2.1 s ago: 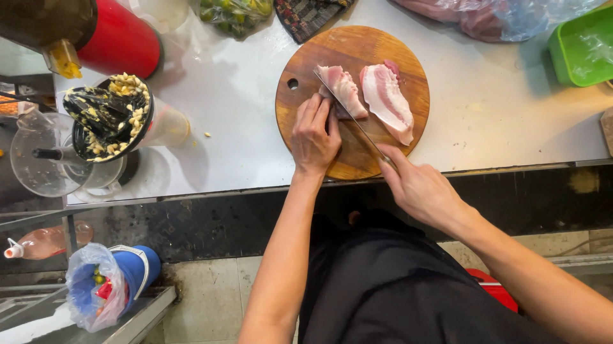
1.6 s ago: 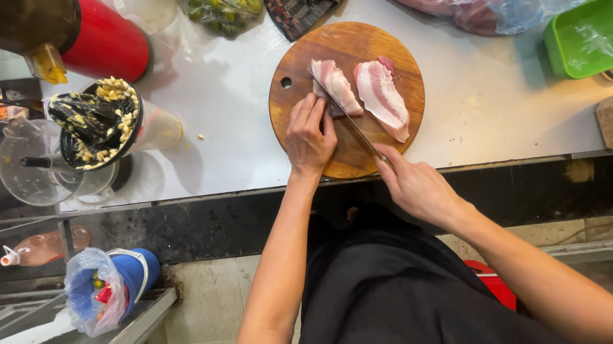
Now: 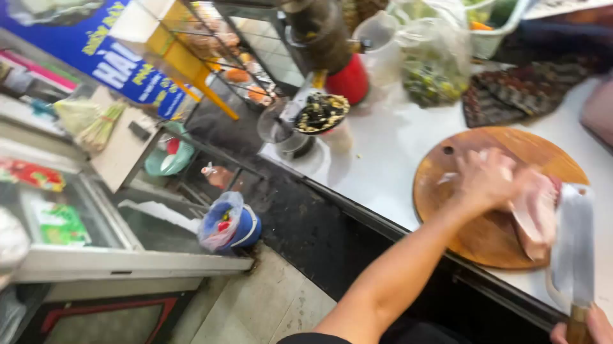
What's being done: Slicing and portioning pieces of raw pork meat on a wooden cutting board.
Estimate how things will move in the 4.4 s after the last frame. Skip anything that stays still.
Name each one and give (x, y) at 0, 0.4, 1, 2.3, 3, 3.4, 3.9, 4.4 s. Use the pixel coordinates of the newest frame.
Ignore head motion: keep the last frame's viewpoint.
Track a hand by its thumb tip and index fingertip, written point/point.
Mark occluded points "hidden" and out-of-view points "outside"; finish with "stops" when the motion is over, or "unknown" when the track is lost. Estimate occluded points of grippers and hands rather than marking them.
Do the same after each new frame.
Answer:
large kitchen knife: hidden (519, 223) (608, 221) outside outside outside outside outside
small pork belly pieces: (517, 196) (500, 182) (487, 165) outside outside hidden hidden hidden
blue plastic bag of meat: (601, 110) (601, 110) (601, 110) (601, 110) (601, 110) (601, 110) (601, 110) outside
left hand: (533, 178)/(503, 160) (531, 183)/(500, 146) (482, 140)/(522, 140) outside outside outside outside outside

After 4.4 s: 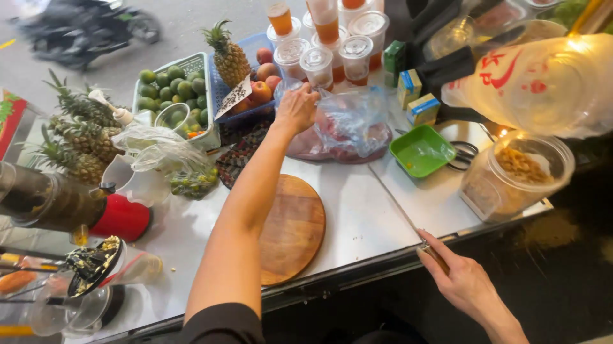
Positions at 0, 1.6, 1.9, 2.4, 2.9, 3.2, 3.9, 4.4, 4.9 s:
large kitchen knife: (402, 212) (344, 204) (342, 210) (339, 219) (337, 227) (344, 221) (338, 221) (339, 228) (330, 238)
large chunk of raw pork: hidden hidden hidden hidden hidden (319, 156) (215, 189) (231, 248) (115, 269)
blue plastic bag of meat: (335, 124) (303, 140) (298, 141) (292, 143) (286, 144) (311, 148) (245, 171) (261, 188) (243, 198)
left hand: (314, 108)/(317, 101) (324, 131)/(321, 133) unknown
right hand: (424, 254)/(422, 231) (380, 230)/(369, 211) unknown

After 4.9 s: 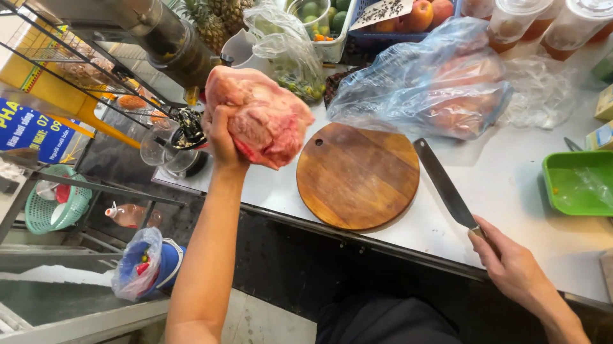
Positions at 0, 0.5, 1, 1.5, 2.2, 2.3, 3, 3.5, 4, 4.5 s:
large kitchen knife: (450, 194) (472, 142) (464, 180) (452, 199) (399, 183) (389, 176) (344, 152) (350, 174) (349, 170) (342, 153)
large chunk of raw pork: (259, 115) (335, 163) (346, 175) (340, 180) (338, 171) (334, 171) (327, 174) stops
left hand: (229, 107)/(231, 89) (287, 150)/(300, 143) (336, 156)/(327, 129) (348, 181)/(343, 161) (324, 165)/(314, 155) (319, 165)/(295, 155) (344, 163)/(339, 154) stops
right hand: (474, 240)/(474, 216) (465, 172)/(478, 157) (462, 225)/(473, 206) (457, 252)/(469, 232) (407, 235)/(416, 214) (394, 232)/(406, 206) (352, 197)/(364, 180) (359, 222)/(368, 202) (361, 217)/(368, 197) (352, 199)/(358, 182)

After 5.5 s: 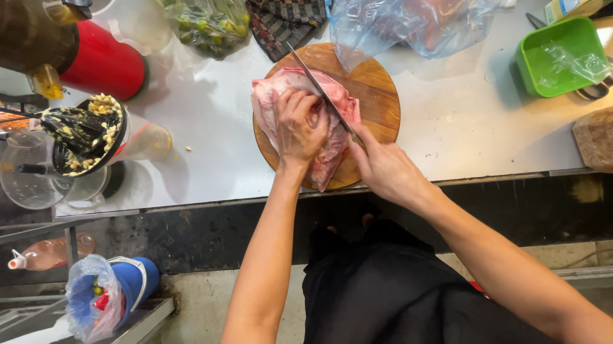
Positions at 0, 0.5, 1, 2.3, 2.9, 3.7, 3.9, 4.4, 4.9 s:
large kitchen knife: (326, 97) (361, 147) (378, 140) (344, 114) (324, 95) (342, 116) (335, 109) (352, 132) (410, 190)
right hand: (353, 147)/(354, 126) (392, 205)/(390, 176) (412, 196)/(411, 170) (370, 165)/(369, 141) (347, 139)/(348, 119) (366, 163)/(364, 140) (358, 157)/(357, 134) (379, 188)/(377, 160) (419, 226)/(418, 194)

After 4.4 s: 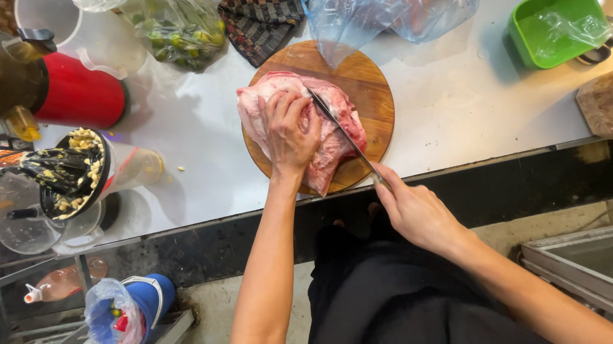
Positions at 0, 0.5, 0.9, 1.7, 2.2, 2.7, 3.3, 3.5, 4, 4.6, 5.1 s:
large kitchen knife: (345, 134) (412, 189) (357, 107) (315, 97) (327, 115) (344, 87) (345, 132) (321, 104) (342, 128) (379, 129) (359, 110)
large chunk of raw pork: (302, 128) (304, 127) (303, 125) (296, 125) (294, 126) (294, 124) (290, 120) (286, 116) (287, 119) (292, 119) (294, 124)
strip of raw pork: hidden hidden hidden hidden hidden (348, 95) (348, 95) (348, 95) (348, 95) (370, 99) (401, 86)
left hand: (312, 113)/(308, 102) (312, 114)/(308, 102) (310, 122)/(305, 110) (315, 124)/(314, 114) (312, 123)/(312, 114) (306, 120)/(303, 111) (331, 136)/(313, 105) (330, 136)/(311, 103) (330, 131)/(312, 106) (333, 132)/(310, 100) (301, 112)/(285, 95)
right hand: (380, 191)/(375, 161) (426, 227)/(422, 191) (387, 158)/(384, 132) (344, 146)/(343, 123) (350, 162)/(349, 134) (370, 141)/(368, 117) (377, 185)/(373, 157) (349, 153)/(348, 127) (369, 180)/(366, 150) (411, 185)/(410, 159) (390, 167)/(388, 139)

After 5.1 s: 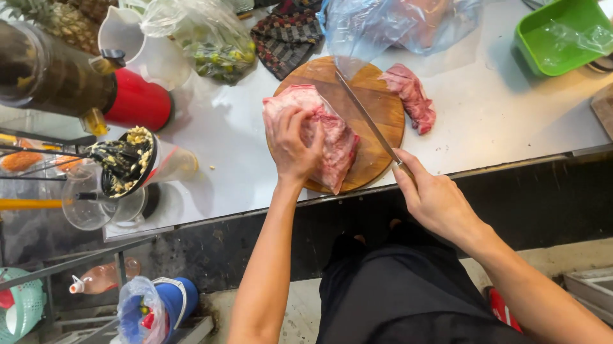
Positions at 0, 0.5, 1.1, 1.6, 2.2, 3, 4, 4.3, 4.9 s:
large kitchen knife: (370, 121) (311, 105) (308, 106) (325, 123) (404, 202) (316, 104) (298, 99) (330, 125) (295, 93)
right hand: (398, 173)/(396, 149) (346, 155)/(345, 131) (341, 151)/(340, 127) (355, 164)/(353, 138) (440, 250)/(435, 216) (350, 147)/(348, 125) (328, 134)/(325, 113) (363, 167)/(361, 142) (325, 127)/(325, 107)

